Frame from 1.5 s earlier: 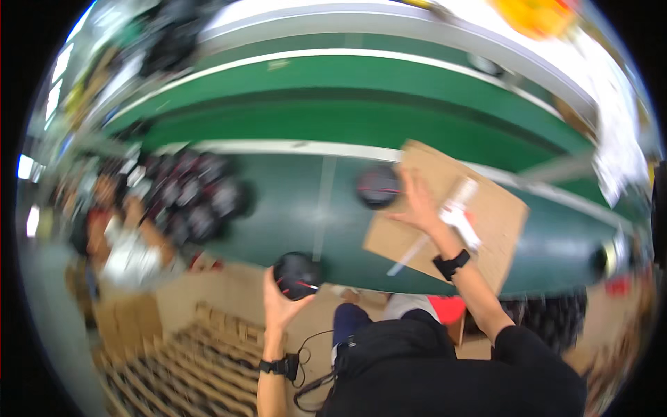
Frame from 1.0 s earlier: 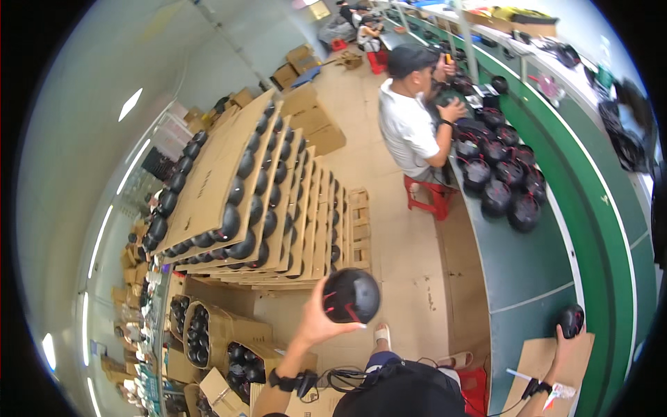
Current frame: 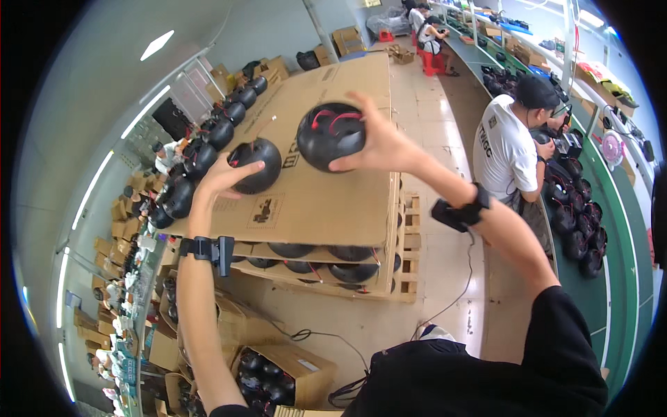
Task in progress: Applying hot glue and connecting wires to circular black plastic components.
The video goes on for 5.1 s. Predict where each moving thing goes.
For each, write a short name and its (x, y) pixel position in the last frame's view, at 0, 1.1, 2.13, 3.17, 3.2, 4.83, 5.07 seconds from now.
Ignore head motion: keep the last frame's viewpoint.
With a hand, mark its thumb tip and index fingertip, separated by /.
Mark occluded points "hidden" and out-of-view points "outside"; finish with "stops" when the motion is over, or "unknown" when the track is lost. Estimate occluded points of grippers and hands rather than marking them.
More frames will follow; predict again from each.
round black plastic shell with wires: (254, 166) (270, 98) (268, 87) (249, 83) (249, 83) hidden hidden
round black plastic shell with wires: (332, 137) (340, 167) (351, 174) (291, 111) (288, 107) hidden hidden
left hand: (261, 163)/(248, 153) (280, 97)/(264, 93) (272, 85)/(263, 90) (296, 120)/(312, 89) (290, 110)/(299, 82) (386, 323)/(405, 308) (415, 303)/(414, 300)
right hand: (335, 165)/(350, 96) (343, 203)/(364, 133) (344, 212)/(379, 137) (354, 174)/(370, 124) (352, 174)/(366, 123) (419, 411)/(418, 411) (436, 409)/(435, 406)

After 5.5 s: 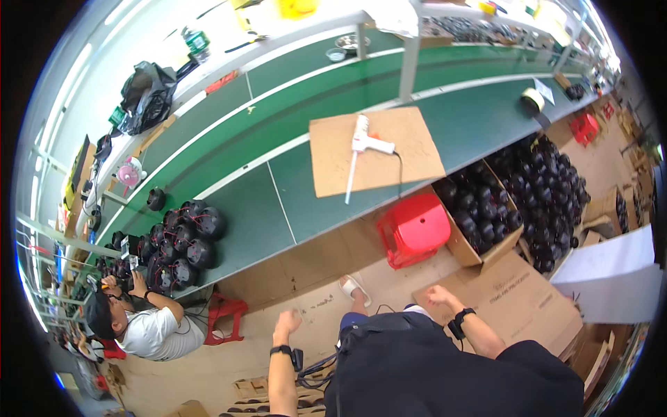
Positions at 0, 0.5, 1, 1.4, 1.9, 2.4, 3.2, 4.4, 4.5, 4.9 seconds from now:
round black plastic shell with wires: (156, 199) (156, 199) (156, 199) (156, 199) (156, 199) (156, 199) hidden (297, 176) (295, 172) (288, 163)
white hot glue gun: (364, 140) (364, 140) (364, 140) (361, 135) (364, 134) (370, 135) (336, 127) (320, 165) (319, 165) (307, 175)
left hand: (300, 318)/(294, 309) (293, 251)/(264, 224) (295, 259)/(265, 232) (295, 259)/(266, 232) (263, 219)/(261, 216) (186, 186)/(177, 189) (204, 191)/(199, 187) (283, 179)/(283, 176) (281, 174)/(282, 170) (287, 159)/(290, 161)
right hand: (423, 294)/(422, 295) (418, 192)/(419, 183) (385, 161)/(388, 143) (387, 160)/(392, 145) (389, 155)/(398, 144) (399, 155)/(406, 157) (372, 160)/(377, 164) (328, 172)/(328, 171) (327, 172)/(326, 171) (318, 180)/(318, 177)

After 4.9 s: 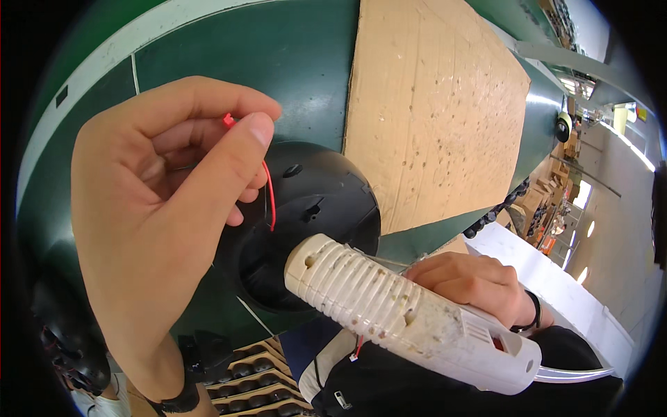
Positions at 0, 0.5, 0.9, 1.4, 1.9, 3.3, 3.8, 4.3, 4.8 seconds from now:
round black plastic shell with wires: (297, 225) (228, 245) (253, 245) (287, 236) (289, 229) (292, 227) (257, 363) outside hidden
white hot glue gun: (412, 316) (403, 322) (406, 326) (416, 322) (454, 334) (459, 334) (521, 234) (438, 70) (502, 115)
left hand: (252, 122)/(257, 121) (250, 126)/(253, 121) (203, 159)/(212, 158) (209, 306)/(195, 293) (379, 361)/(363, 332) (307, 360)/(309, 352) (305, 311)/(211, 234) outside outside
right hand: (434, 328)/(425, 298) (428, 323)/(428, 296) (435, 333)/(437, 304) (440, 326)/(442, 305) (475, 344)/(469, 320) (470, 354)/(469, 329) (527, 287)/(519, 269) (438, 105)/(453, 82) (461, 197)/(478, 146)

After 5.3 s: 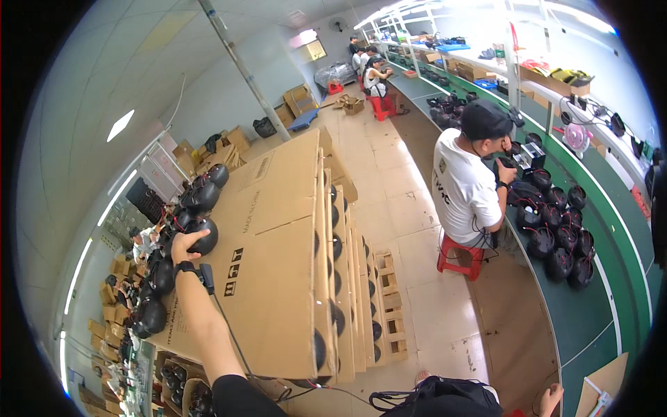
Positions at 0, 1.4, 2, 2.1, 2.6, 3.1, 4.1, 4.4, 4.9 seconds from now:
round black plastic shell with wires: (576, 197) (576, 197) (576, 197) (576, 197) (585, 211) (582, 221) (587, 369) stops
left hand: (210, 230)/(196, 237) (261, 185)/(264, 180) (566, 339)/(568, 330) (583, 311)/(583, 304) (586, 227)/(584, 215) (585, 231)/(581, 228) (586, 363)/(588, 358) (590, 364)/(593, 363) (592, 365)/(595, 362)
right hand: (551, 391)/(556, 385) (535, 406)/(535, 403) outside outside outside outside unknown

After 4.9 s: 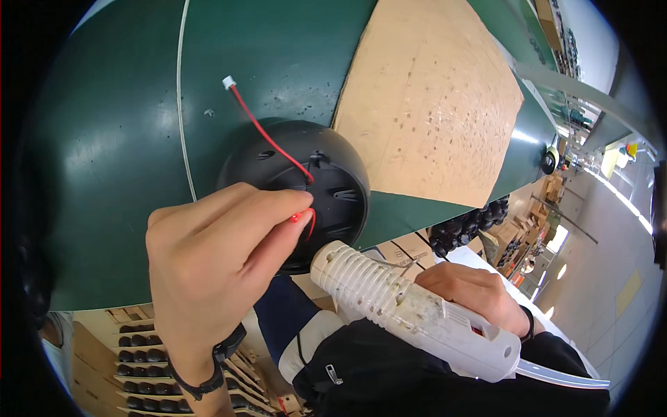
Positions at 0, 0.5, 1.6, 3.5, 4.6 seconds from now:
round black plastic shell with wires: (295, 196) (294, 196) (289, 200) (296, 190) (225, 367)
white hot glue gun: (417, 313) (412, 316) (405, 313) (420, 280) (549, 193)
left hand: (293, 215)/(296, 198) (297, 213)/(299, 197) (263, 308)/(263, 302) (234, 210)/(235, 194) (281, 390)/(174, 391)
right hand: (435, 329)/(427, 298) (435, 337)/(433, 306) (434, 333)/(436, 309) (440, 314)/(444, 287) (524, 214)/(513, 185)

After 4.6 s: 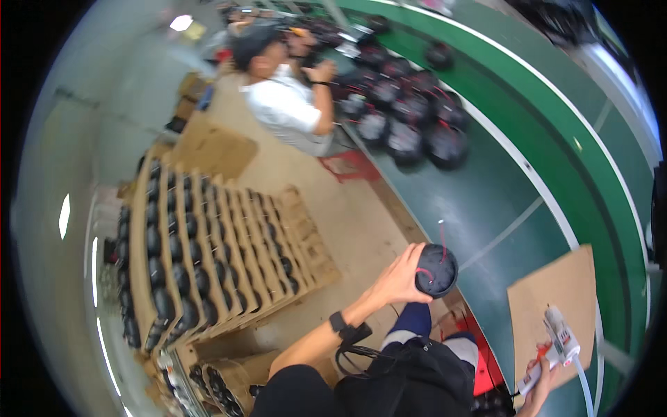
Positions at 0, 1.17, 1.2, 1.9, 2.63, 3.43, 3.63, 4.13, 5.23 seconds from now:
round black plastic shell with wires: (432, 270) (127, 281) (129, 280) (125, 275) hidden hidden hidden hidden hidden
round black plastic shell with wires: (439, 55) (439, 55) (439, 55) (439, 55) (439, 55) (439, 55) (439, 55) (457, 66) (537, 301)
white hot glue gun: (560, 336) (460, 273) (459, 269) (421, 256) (437, 305) (507, 369) (521, 390) (532, 375) (539, 384)
left hand: (428, 298)/(422, 244) (124, 278)/(126, 286) (126, 277)/(127, 286) (128, 282)/(129, 283) (98, 272)/(100, 264) (460, 157)/(462, 151) (483, 109)/(476, 98) (463, 79)/(455, 71) (524, 316)/(532, 311)
right hand: (545, 354)/(549, 343) (441, 290)/(448, 288) (441, 289)/(448, 285) (409, 279)/(422, 267) (406, 324)/(420, 313) (478, 380)/(487, 373) (494, 393)/(503, 391) (509, 381)/(515, 378) (538, 383)/(525, 390)

